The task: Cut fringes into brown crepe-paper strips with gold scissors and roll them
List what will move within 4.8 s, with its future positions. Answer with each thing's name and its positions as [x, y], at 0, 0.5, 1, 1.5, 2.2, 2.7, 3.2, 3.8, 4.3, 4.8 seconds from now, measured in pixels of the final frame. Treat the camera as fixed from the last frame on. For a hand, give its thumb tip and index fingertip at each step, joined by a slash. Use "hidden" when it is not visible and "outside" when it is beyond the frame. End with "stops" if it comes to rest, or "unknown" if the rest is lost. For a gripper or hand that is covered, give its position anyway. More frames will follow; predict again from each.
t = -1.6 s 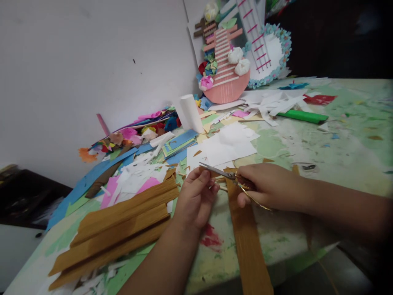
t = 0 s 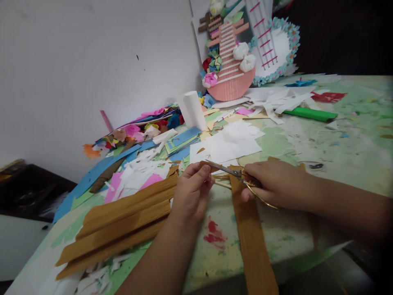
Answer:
gold scissors: [239, 175] [240, 175] [240, 175] [240, 179] [239, 178] [252, 150] [240, 157] [245, 151] [241, 155] [243, 149]
small folded brown crepe-paper piece: [206, 164] [206, 164] [207, 164] [213, 171] [211, 170] [221, 175] [233, 180] [234, 174] [234, 178] [239, 180]
left hand: [211, 166]/[208, 165] [211, 166]/[209, 167] [213, 167]/[209, 168] [219, 172]/[215, 170] [220, 173]/[217, 173] [230, 176]/[225, 171] [232, 178]/[229, 180] [227, 179]/[233, 179] [231, 184]/[240, 183] [236, 186]/[243, 194]
right hand: [243, 190]/[253, 186] [244, 186]/[253, 185] [246, 185]/[254, 184] [242, 192]/[253, 185] [246, 186]/[250, 189] [239, 171]/[248, 170] [237, 182]/[244, 181] [237, 174]/[246, 171] [241, 181]/[243, 174] [237, 173]/[242, 166]

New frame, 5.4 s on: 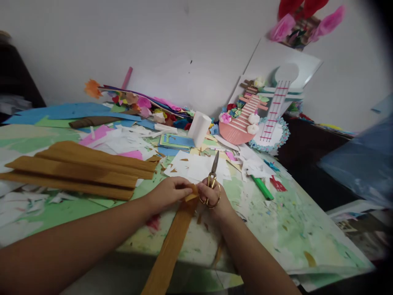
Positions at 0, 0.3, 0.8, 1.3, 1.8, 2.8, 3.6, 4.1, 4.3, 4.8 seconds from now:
gold scissors: [212, 178] [209, 178] [210, 187] [210, 183] [199, 188] [194, 190] [195, 189] [195, 190] [203, 192] [212, 185]
small folded brown crepe-paper piece: [193, 190] [184, 180] [178, 171] [194, 183] [187, 180] [187, 182] [185, 178] [184, 178] [184, 179] [195, 187]
left hand: [193, 191]/[194, 193] [188, 178]/[186, 176] [180, 168]/[182, 172] [196, 184]/[201, 188] [190, 178]/[187, 188] [192, 181]/[190, 181] [187, 174]/[186, 184] [187, 173]/[183, 185] [186, 174]/[186, 183] [189, 197]/[197, 180]
right hand: [199, 184]/[204, 188] [203, 181]/[203, 193] [199, 191]/[202, 190] [194, 187]/[202, 187] [195, 194]/[202, 195] [188, 195]/[196, 195] [189, 195]/[197, 198] [193, 197]/[199, 200] [194, 190]/[198, 195] [196, 192]/[196, 190]

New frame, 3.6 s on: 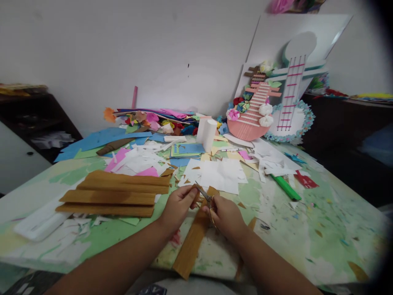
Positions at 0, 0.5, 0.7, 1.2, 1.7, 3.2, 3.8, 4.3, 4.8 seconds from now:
gold scissors: [209, 200] [210, 200] [217, 202] [224, 198] [225, 198] [218, 200] [209, 203] stops
small folded brown crepe-paper piece: [196, 193] [195, 193] [195, 193] [207, 200] [206, 199] [188, 180] [195, 196] stops
left hand: [198, 189]/[198, 199] [197, 188]/[195, 201] [197, 188]/[198, 196] [203, 211]/[210, 192] [202, 200]/[205, 200] [193, 187]/[188, 180] [205, 203]/[203, 200] [202, 199]/[207, 201] [203, 201]/[204, 204]
right hand: [204, 207]/[212, 208] [208, 208]/[214, 209] [208, 202]/[212, 206] [208, 207]/[209, 204] [210, 207]/[216, 207] [212, 206]/[218, 205] [203, 210]/[213, 208] [206, 212]/[214, 210] [204, 215]/[213, 209]

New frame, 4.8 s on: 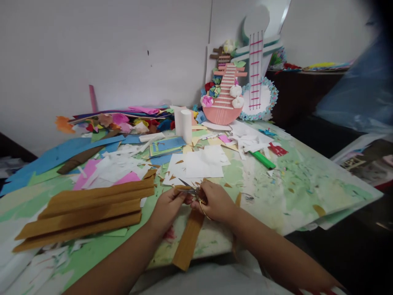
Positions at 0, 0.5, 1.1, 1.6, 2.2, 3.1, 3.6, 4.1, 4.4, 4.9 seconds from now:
gold scissors: [196, 193] [196, 196] [195, 193] [196, 193] [196, 194] [200, 190] [226, 168] [237, 165] [236, 165] [230, 164]
small folded brown crepe-paper piece: [181, 190] [181, 190] [178, 189] [177, 189] [177, 189] [175, 188] [140, 180] [151, 181] [153, 182] [143, 178]
left hand: [188, 192]/[190, 195] [188, 192]/[190, 201] [185, 190]/[187, 200] [185, 190]/[187, 201] [184, 193]/[184, 202] [182, 191]/[181, 200] [147, 174]/[144, 177] [150, 175]/[152, 174] [156, 173]/[156, 172] [140, 172]/[134, 165]
right hand: [193, 205]/[201, 197] [192, 205]/[201, 200] [192, 206]/[201, 201] [192, 205]/[202, 200] [193, 205]/[203, 202] [194, 198]/[205, 199] [232, 165]/[216, 178] [245, 161]/[236, 166] [243, 159]/[226, 161] [242, 159]/[217, 158]

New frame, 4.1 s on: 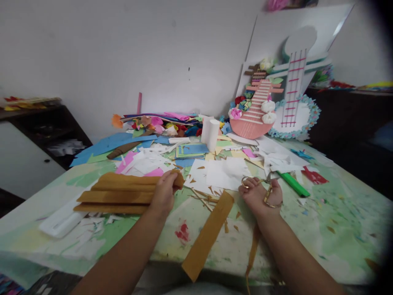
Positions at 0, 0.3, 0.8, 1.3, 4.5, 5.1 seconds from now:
gold scissors: [264, 182] [263, 181] [256, 179] [261, 176] [185, 187] [185, 184]
small folded brown crepe-paper piece: [178, 179] [179, 180] [172, 174] [179, 190] stops
left hand: [178, 173]/[179, 173] [182, 172]/[182, 172] [169, 169]/[165, 162] [164, 167]/[163, 157] [186, 180]/[185, 190] [182, 179]/[184, 188]
right hand: [274, 179]/[263, 183] [272, 176]/[252, 175] [272, 176]/[243, 170] [278, 178]/[240, 168] unknown

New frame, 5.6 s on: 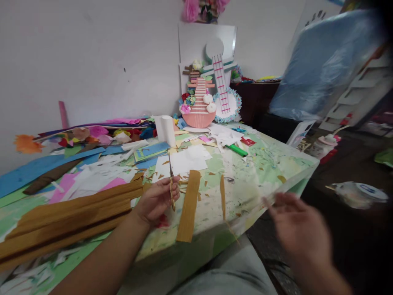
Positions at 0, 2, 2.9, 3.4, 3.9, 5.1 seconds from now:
gold scissors: [172, 180] [335, 215] [212, 171] stops
long brown crepe-paper strip: [189, 205] [193, 199] [194, 204] [189, 206] [164, 202] [160, 214]
left hand: [173, 187]/[177, 179] [192, 209]/[192, 193] [201, 249]/[197, 216] [170, 229]/[174, 227] [179, 247]/[186, 238] [163, 249]/[161, 232]

